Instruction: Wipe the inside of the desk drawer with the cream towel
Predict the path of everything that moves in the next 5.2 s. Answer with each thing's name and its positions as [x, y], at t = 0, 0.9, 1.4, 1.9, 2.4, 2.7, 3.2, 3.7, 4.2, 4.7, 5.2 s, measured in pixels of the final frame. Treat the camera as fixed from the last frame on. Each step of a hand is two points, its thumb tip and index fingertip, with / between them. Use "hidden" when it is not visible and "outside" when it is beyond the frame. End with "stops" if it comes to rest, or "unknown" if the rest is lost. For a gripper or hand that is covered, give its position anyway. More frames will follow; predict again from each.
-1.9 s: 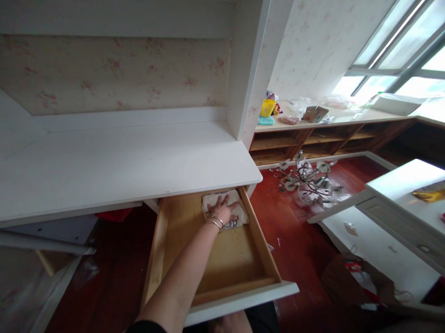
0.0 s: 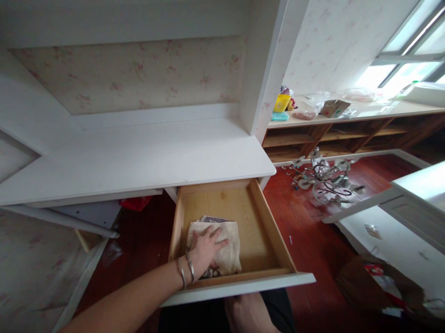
cream towel with patterned patch: [216, 246] [245, 224] [238, 202] [205, 206] [211, 233] [213, 249] [250, 242] [247, 227] [238, 200] [204, 206] [208, 237]
left hand: [215, 270]/[229, 242] [254, 239]/[258, 218] [246, 212]/[248, 196] [205, 215]/[212, 201] [213, 250]/[221, 228] [212, 274]/[225, 248] [257, 256]/[263, 241] [253, 241]/[260, 223] [245, 208]/[247, 195] [205, 214]/[210, 198] [208, 254]/[216, 228]
right hand: [229, 306]/[222, 292] [229, 300]/[225, 298] [230, 296]/[223, 293] [231, 301]/[225, 295] [231, 306]/[223, 298] [228, 306]/[223, 297] [227, 299]/[220, 286] [228, 302]/[222, 298] [228, 292]/[222, 287] [230, 299]/[224, 294] [231, 306]/[224, 298]

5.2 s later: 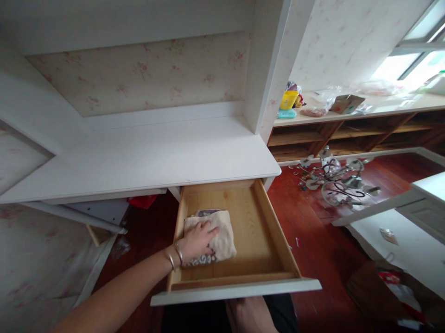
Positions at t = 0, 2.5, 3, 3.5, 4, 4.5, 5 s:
cream towel with patterned patch: [210, 237] [208, 206] [211, 241] [226, 246] [254, 242] [246, 205] [235, 205]
left hand: [210, 254]/[219, 229] [204, 212]/[209, 199] [212, 253]/[215, 237] [226, 262]/[229, 241] [261, 256]/[258, 236] [250, 208]/[250, 201] [238, 213]/[238, 200]

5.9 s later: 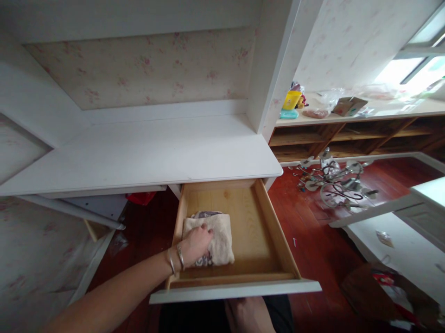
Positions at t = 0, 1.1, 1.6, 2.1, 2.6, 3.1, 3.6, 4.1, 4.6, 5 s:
cream towel with patterned patch: [209, 239] [253, 242] [245, 203] [221, 203] [209, 206] [208, 249] [225, 245] [253, 241] [244, 200] [223, 202]
left hand: [206, 252]/[209, 236] [260, 256]/[257, 236] [249, 209]/[249, 197] [220, 210]/[224, 198] [208, 214]/[211, 201] [204, 262]/[211, 246] [228, 262]/[229, 240] [263, 258]/[259, 235] [252, 209]/[250, 197] [225, 210]/[227, 198]

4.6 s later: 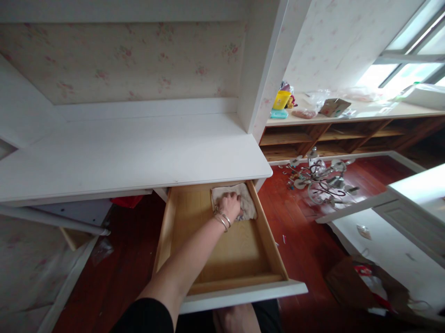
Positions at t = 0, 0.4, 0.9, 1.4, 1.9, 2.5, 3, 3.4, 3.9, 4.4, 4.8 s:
cream towel with patterned patch: [234, 203] [212, 205] [197, 208] [195, 255] [221, 252] [240, 231] [235, 201] [204, 205] [197, 213] [196, 256] [237, 250]
left hand: [242, 211]/[240, 199] [214, 213]/[216, 201] [197, 216]/[200, 205] [192, 270]/[200, 252] [227, 267]/[226, 247] [247, 242]/[243, 228] [238, 207]/[239, 200] [204, 210]/[208, 203] [197, 223]/[200, 213] [197, 268]/[203, 255] [242, 262]/[241, 250]
right hand: [221, 312]/[216, 314] [221, 314]/[216, 314] [222, 313]/[216, 311] [221, 313]/[213, 306] [219, 311]/[211, 305] [217, 312]/[214, 313] stops

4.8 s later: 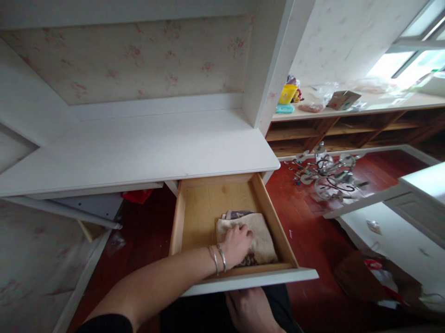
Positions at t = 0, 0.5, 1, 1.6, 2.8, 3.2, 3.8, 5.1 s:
cream towel with patterned patch: [246, 239] [245, 208] [242, 195] [237, 197] [253, 195] [237, 198] [199, 190] hidden
left hand: [252, 250]/[251, 238] [251, 213]/[252, 205] [248, 204]/[248, 192] [234, 205]/[242, 198] [260, 192]/[252, 180] [237, 195]/[235, 190] [201, 186]/[200, 184] unknown

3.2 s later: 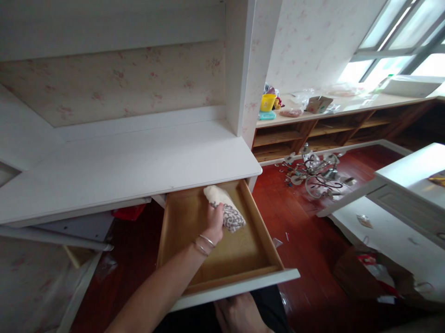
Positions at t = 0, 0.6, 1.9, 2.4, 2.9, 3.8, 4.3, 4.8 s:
cream towel with patterned patch: [224, 207] [187, 202] hidden [241, 262] [195, 267] [180, 265] [172, 264] [219, 274]
left hand: [223, 204]/[221, 199] [189, 198]/[188, 196] unknown

